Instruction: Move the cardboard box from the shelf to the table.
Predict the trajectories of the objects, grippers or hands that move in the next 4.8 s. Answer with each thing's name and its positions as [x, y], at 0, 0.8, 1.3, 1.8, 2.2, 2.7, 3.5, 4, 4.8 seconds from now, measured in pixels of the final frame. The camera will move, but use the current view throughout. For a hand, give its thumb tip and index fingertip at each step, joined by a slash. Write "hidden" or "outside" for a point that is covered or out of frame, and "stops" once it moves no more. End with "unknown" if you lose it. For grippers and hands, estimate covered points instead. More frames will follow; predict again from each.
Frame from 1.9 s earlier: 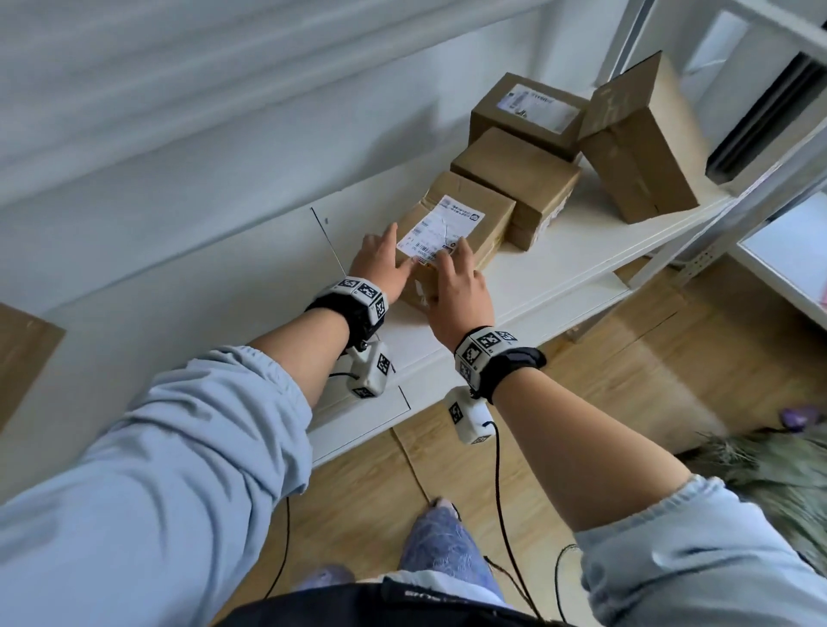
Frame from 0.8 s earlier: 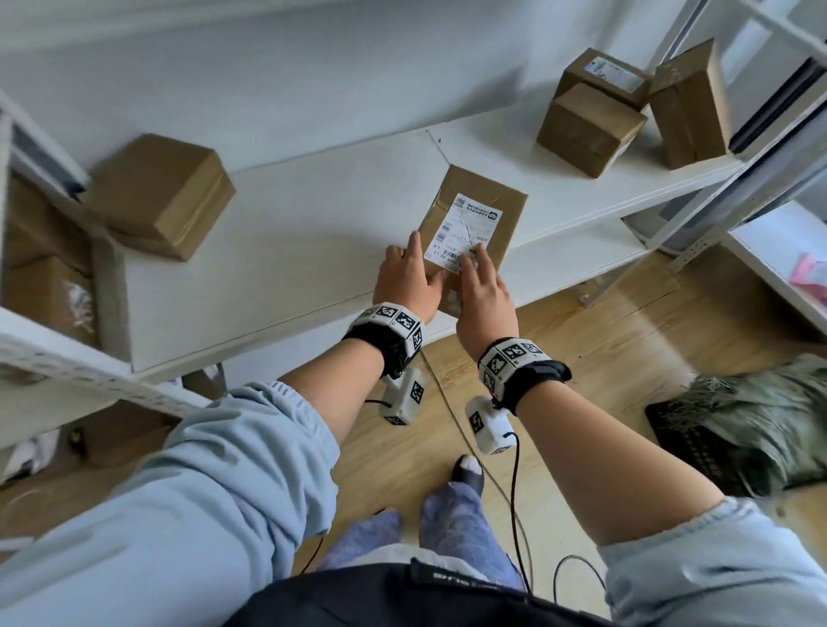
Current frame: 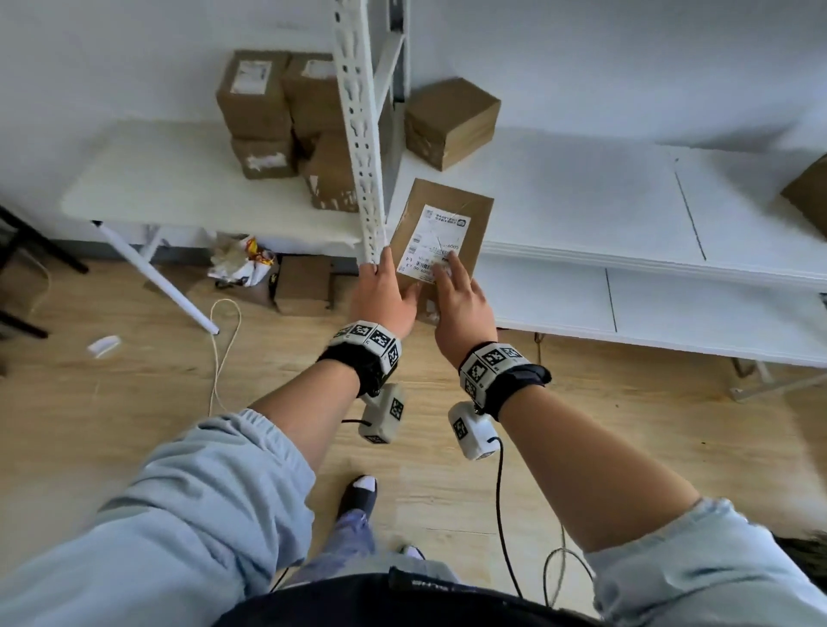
small cardboard box with white label: [439, 237] [184, 124] [161, 77] [213, 112] [202, 105] [203, 127] stops
left hand: [415, 282]/[385, 243] [163, 162]/[127, 136] [150, 106]/[121, 92] [201, 135]/[183, 123] [192, 134]/[173, 119] [202, 164]/[186, 146] [375, 226]/[367, 190] [465, 184]/[444, 151] [457, 144]/[441, 108]
right hand: [452, 320]/[435, 269] [206, 188]/[186, 150] [186, 127]/[164, 93] [217, 154]/[213, 125] [216, 149]/[201, 122] [221, 176]/[212, 145] [403, 218]/[416, 186] [487, 184]/[496, 150] [473, 147]/[482, 100]

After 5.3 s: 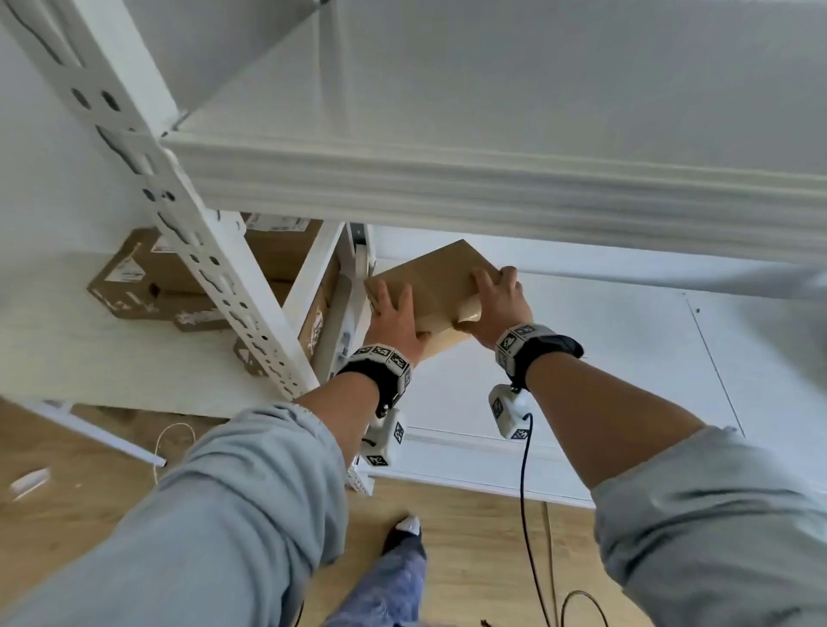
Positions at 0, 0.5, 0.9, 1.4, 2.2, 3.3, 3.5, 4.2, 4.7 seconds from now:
plain wide cardboard box: [435, 292] [445, 354] [317, 452] [86, 443] [183, 335] [173, 342] stops
left hand: [428, 333]/[404, 286] [420, 410]/[403, 339] [250, 524]/[253, 439] [23, 523]/[5, 440] [138, 374]/[150, 328] [129, 529]/[156, 445] [188, 604]/[228, 510] outside/[638, 616] [786, 553]/[821, 476]
right hand: [454, 328]/[476, 279] [457, 411]/[505, 355] [301, 533]/[371, 482] [67, 522]/[123, 463] [172, 373]/[210, 341] [153, 562]/[202, 510] [223, 623]/[282, 586] outside outside

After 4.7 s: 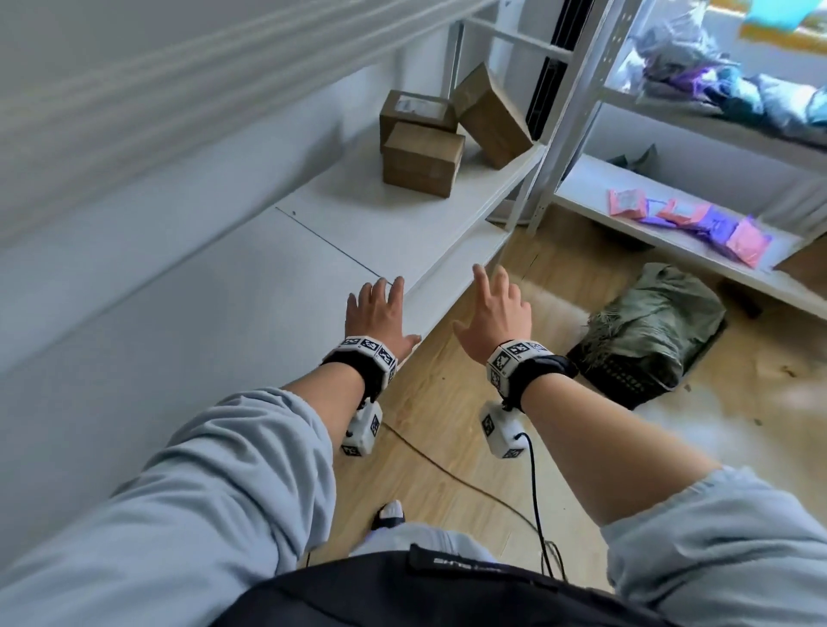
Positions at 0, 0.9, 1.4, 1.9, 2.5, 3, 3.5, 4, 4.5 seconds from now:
cardboard box with torn side label: [421, 159] [421, 159] [419, 152] [421, 136] [350, 256] [206, 515] outside outside outside
left hand: [419, 332]/[396, 275] [441, 149]/[408, 118] [427, 142]/[393, 136] [425, 127]/[383, 121] [360, 261]/[300, 262] [216, 521]/[118, 578] outside outside outside
right hand: [454, 319]/[480, 263] [467, 165]/[477, 123] [441, 180]/[442, 139] [454, 167]/[439, 118] [403, 298]/[375, 235] [299, 531]/[221, 460] outside outside outside

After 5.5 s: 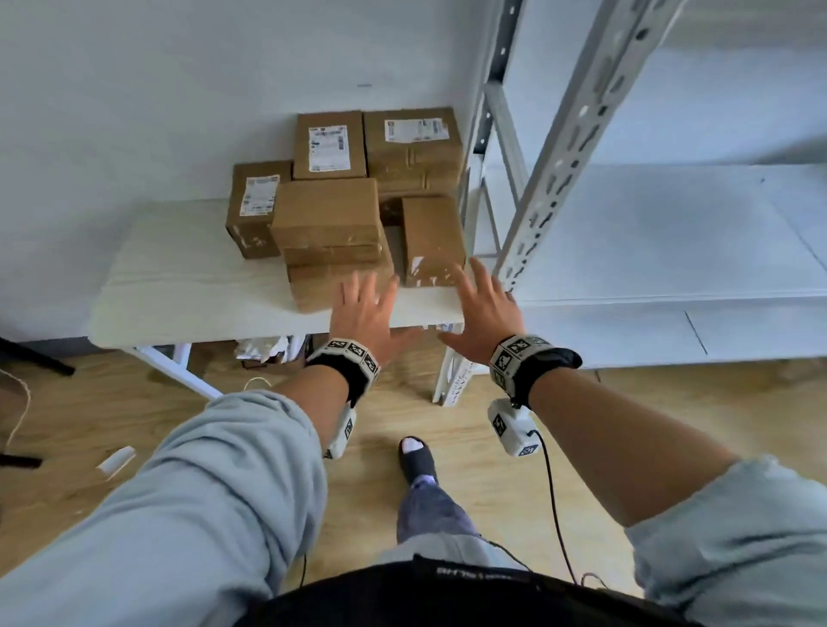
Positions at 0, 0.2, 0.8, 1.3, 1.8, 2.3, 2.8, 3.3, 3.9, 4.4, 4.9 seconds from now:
taped brown cardboard box: outside outside outside outside outside outside outside outside outside outside [760, 362]
left hand: [427, 320]/[391, 277] [492, 379]/[464, 320] [814, 442]/[805, 372] outside outside outside outside outside outside outside [792, 399]/[755, 371]
right hand: [437, 337]/[451, 264] [510, 382]/[536, 313] [815, 454]/outside outside outside outside outside outside outside outside [804, 426]/[765, 325]

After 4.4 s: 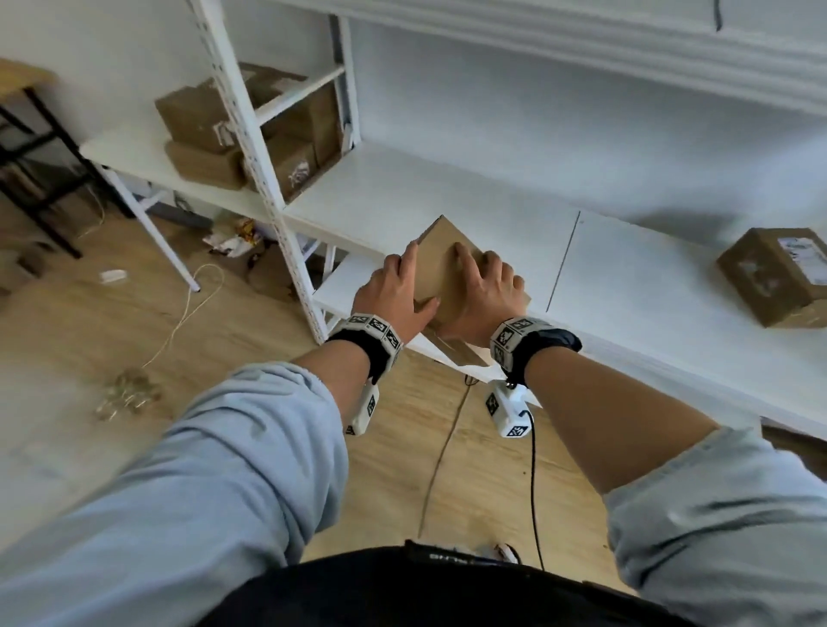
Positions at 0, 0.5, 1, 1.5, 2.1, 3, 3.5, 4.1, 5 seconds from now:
taped brown cardboard box: [447, 282] [278, 233] [171, 169] [140, 82] [206, 21] [215, 49] stops
left hand: [434, 299]/[408, 243] [265, 253]/[229, 209] [165, 186]/[127, 154] [129, 96]/[102, 60] [191, 21]/outside [167, 42]/[171, 15] [151, 110]/[184, 87] [305, 233]/[348, 188] [717, 274]/[756, 223]
right hand: [426, 323]/[462, 246] [266, 276]/[280, 204] [167, 206]/[173, 147] [134, 118]/[143, 57] [202, 50]/[207, 4] [167, 42]/[194, 22] [170, 119]/[194, 105] [317, 247]/[361, 250] [727, 295]/[820, 300]

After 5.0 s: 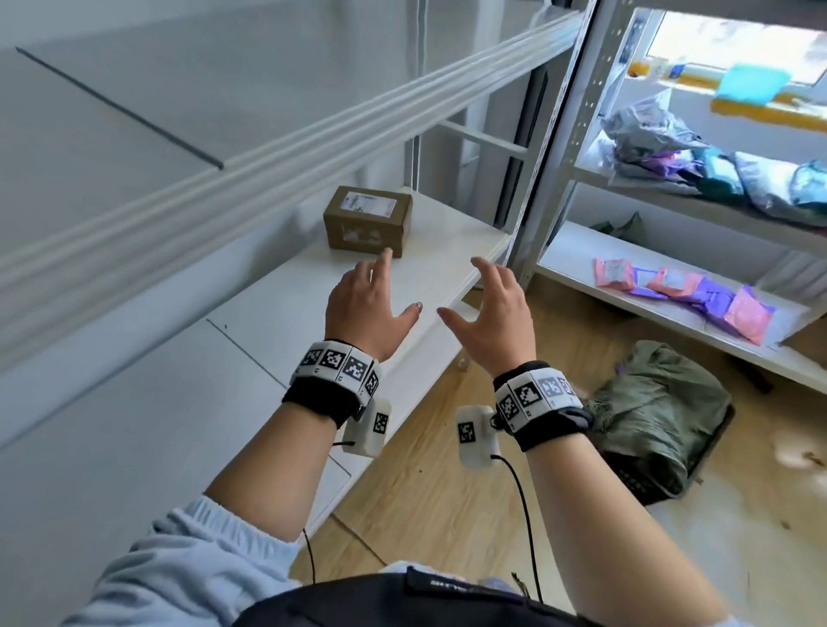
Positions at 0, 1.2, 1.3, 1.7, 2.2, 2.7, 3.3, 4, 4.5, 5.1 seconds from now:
cardboard box with barcode label: [368, 220] [371, 213] [377, 215] [391, 228] [329, 287] [259, 392] outside hidden hidden hidden
left hand: [417, 300]/[385, 247] [389, 238]/[368, 209] [391, 238]/[369, 208] [391, 237]/[364, 218] [349, 323]/[282, 277] [274, 450]/[188, 392] outside unknown
right hand: [441, 306]/[474, 261] [393, 234]/[392, 200] [395, 232]/[393, 199] [409, 231]/[397, 198] [367, 317]/[356, 258] [294, 460]/[292, 364] outside unknown

